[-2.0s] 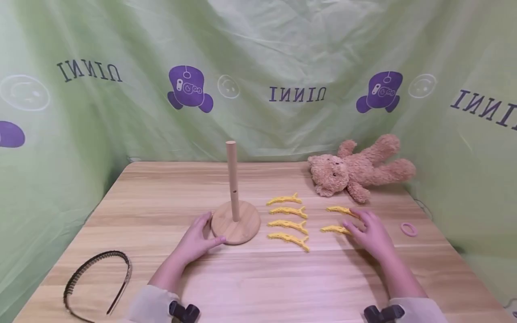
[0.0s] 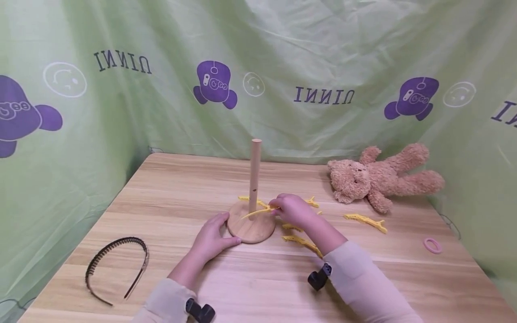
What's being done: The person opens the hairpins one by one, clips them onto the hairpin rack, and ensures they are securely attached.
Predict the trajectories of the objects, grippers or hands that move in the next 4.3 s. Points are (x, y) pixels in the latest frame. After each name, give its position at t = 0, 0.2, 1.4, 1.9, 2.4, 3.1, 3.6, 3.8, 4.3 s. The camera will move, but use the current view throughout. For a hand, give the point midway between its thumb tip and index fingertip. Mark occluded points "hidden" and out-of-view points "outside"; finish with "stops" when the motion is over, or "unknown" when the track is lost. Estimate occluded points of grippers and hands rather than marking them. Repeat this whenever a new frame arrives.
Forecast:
yellow hair clip: (366, 221) (366, 221) (366, 221) (366, 221) (367, 220) (341, 209) (292, 203) (274, 202) (258, 206)
right hand: (271, 211) (268, 212) (333, 208) (375, 221) (380, 226) (356, 218) (307, 208) (290, 204) (271, 206)

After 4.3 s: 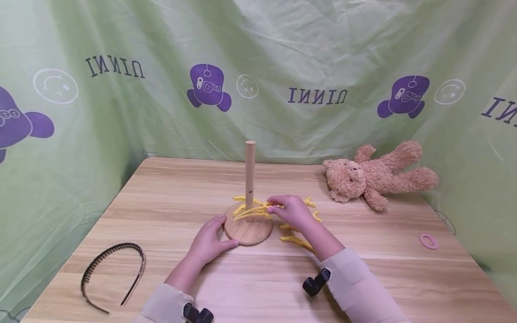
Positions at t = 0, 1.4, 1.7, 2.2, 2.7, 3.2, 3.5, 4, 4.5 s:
yellow hair clip: (301, 241) (301, 241) (301, 241) (301, 242) (301, 243) (295, 219) (287, 202) (267, 201) (254, 204)
right hand: (267, 207) (308, 227) (316, 243) (317, 251) (317, 252) (313, 226) (303, 207) (281, 201) (266, 203)

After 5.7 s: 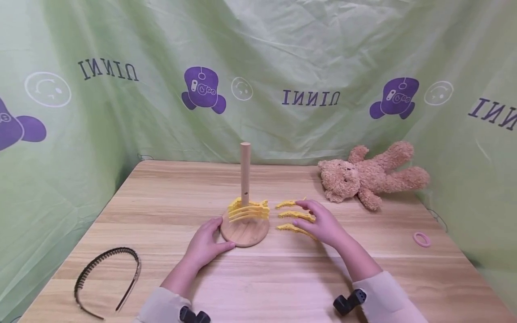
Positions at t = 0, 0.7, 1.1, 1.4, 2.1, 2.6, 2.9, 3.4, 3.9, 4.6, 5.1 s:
yellow hair clip: (295, 229) (295, 229) (296, 230) (301, 219) (279, 199) (259, 200) (251, 198) (250, 202) stops
right hand: (295, 213) (311, 232) (312, 234) (313, 226) (294, 208) (275, 203) (266, 201) (265, 202) (274, 198) (307, 214) (311, 215)

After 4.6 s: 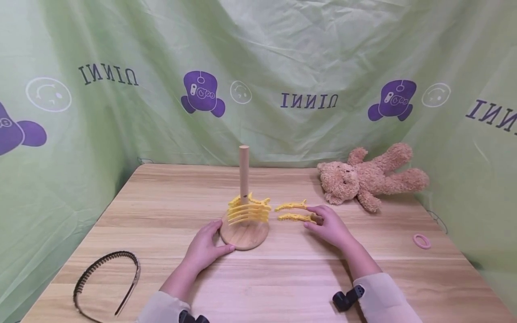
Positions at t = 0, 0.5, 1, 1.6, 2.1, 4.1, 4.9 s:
yellow hair clip: (296, 217) (296, 217) (297, 215) (294, 199) (265, 194) (250, 199) (250, 199)
right hand: (307, 216) (311, 218) (312, 219) (309, 206) (279, 198) (302, 199) (304, 206)

